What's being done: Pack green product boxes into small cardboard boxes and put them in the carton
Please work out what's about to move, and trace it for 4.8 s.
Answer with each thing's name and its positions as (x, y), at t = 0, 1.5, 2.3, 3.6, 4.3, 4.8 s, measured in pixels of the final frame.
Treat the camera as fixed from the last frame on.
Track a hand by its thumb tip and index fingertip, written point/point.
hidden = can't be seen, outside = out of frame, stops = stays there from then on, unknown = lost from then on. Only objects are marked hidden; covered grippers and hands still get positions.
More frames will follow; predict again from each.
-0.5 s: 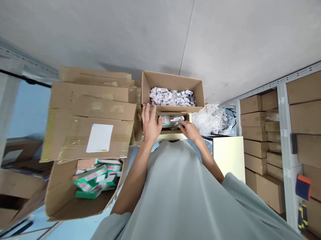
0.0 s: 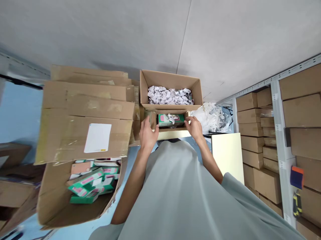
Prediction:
small cardboard box with white label: (172, 122) (171, 119) (182, 134) (245, 179) stops
wad of crumpled white paper: (172, 119) (171, 117) (182, 132) (236, 174) (235, 173) hidden
left hand: (157, 125)/(149, 116) (155, 124)/(155, 121) (162, 133)/(163, 127) (233, 166)/(233, 164) (230, 167)/(233, 163) (230, 164)/(231, 163)
right hand: (186, 122)/(185, 119) (187, 122)/(186, 123) (197, 140)/(196, 141) (235, 184)/(234, 183) (231, 183)/(234, 181) (235, 182)/(234, 181)

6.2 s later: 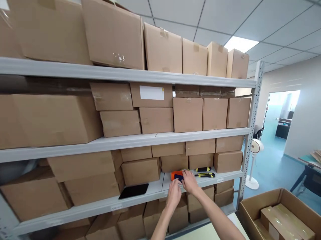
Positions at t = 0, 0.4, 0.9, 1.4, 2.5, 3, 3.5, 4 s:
orange and blue tape dispenser: (178, 176) (178, 176) (180, 193) (198, 233) outside outside outside outside
left hand: (178, 187)/(182, 185) (176, 187)/(178, 185) (179, 204)/(178, 206) outside outside outside outside outside
right hand: (183, 181)/(181, 174) (184, 182)/(182, 175) (182, 204)/(181, 199) outside outside outside outside outside

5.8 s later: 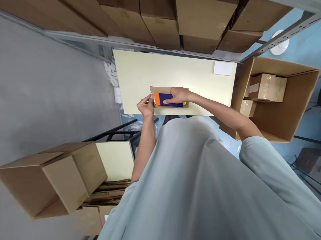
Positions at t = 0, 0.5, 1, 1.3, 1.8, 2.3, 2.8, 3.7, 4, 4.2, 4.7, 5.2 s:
small cardboard box with white label: (168, 95) (168, 95) (168, 95) (168, 95) (168, 95) (168, 95) (170, 97) (171, 97) (170, 88) (170, 73) (158, 79) (155, 76)
orange and blue tape dispenser: (168, 99) (209, 102) (197, 99) (203, 95) (176, 6) outside outside outside outside outside outside outside
right hand: (164, 105)/(174, 101) (206, 106)/(215, 106) (198, 102)/(202, 99) (201, 99)/(205, 100) (182, 20)/(181, 6) outside (189, 95)/(190, 85) (186, 96)/(188, 93) (187, 93)/(187, 93) (190, 89)/(189, 89) (176, 87)/(179, 89) outside

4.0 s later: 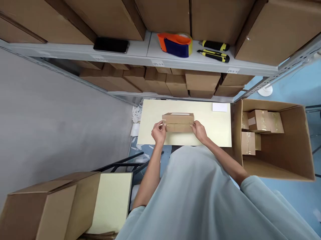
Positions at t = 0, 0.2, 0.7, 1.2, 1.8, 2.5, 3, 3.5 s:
small cardboard box with white label: (178, 122) (179, 112) (170, 116) (168, 114) stops
orange and blue tape dispenser: (176, 45) (176, 45) (176, 45) (171, 43) (181, 101) (185, 126) (191, 130) (192, 131)
left hand: (164, 125)/(164, 122) (164, 124)/(165, 122) (159, 120)/(151, 113) (169, 63)/(160, 43) (176, 113)/(174, 111) (170, 128)/(166, 118) (174, 133)/(177, 128) (172, 136)/(174, 137)
right hand: (192, 125)/(192, 125) (194, 122)/(194, 122) (183, 121)/(185, 122) (175, 49)/(176, 42) (176, 109)/(178, 106) (183, 137)/(183, 131) (193, 140)/(194, 138) (193, 141)/(193, 138)

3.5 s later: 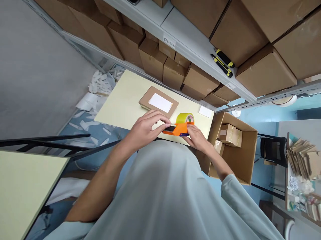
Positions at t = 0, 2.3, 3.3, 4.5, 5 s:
small cardboard box with white label: (159, 103) (157, 98) (168, 103) (168, 113) (170, 114)
orange and blue tape dispenser: (181, 127) (167, 127) (185, 131) (167, 137) (179, 130)
left hand: (169, 123)/(169, 125) (162, 107)/(146, 97) (169, 114)/(154, 97) (174, 113)/(167, 102) (169, 124)/(173, 112)
right hand: (181, 136)/(180, 134) (167, 133)/(168, 131) (185, 136)/(185, 134) (173, 140)/(170, 135) (183, 135)/(181, 132)

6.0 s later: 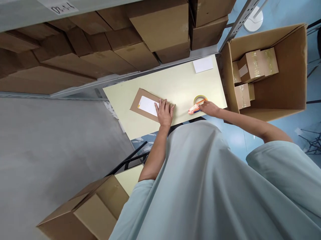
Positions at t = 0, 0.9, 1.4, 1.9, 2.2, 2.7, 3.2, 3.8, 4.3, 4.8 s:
small cardboard box with white label: (152, 105) (144, 110) (145, 119) (145, 119) (145, 119) (155, 107) (154, 106) (152, 106) (157, 107) (161, 105)
orange and blue tape dispenser: (198, 105) (180, 92) (164, 73) outside outside hidden hidden hidden outside outside
left hand: (172, 106)/(171, 104) (174, 105)/(171, 102) (167, 99)/(162, 89) outside (127, 41)/(96, 2) (160, 120)/(147, 120) (165, 119)/(157, 117) (167, 119)/(160, 114) (173, 116)/(171, 115) (151, 107)/(153, 108)
right hand: (202, 109)/(199, 107) (179, 97)/(180, 95) (160, 76)/(167, 72) outside outside (174, 96)/(176, 93) (165, 108)/(165, 105) (165, 111)/(165, 104) (170, 102)/(171, 94) (175, 104)/(176, 95)

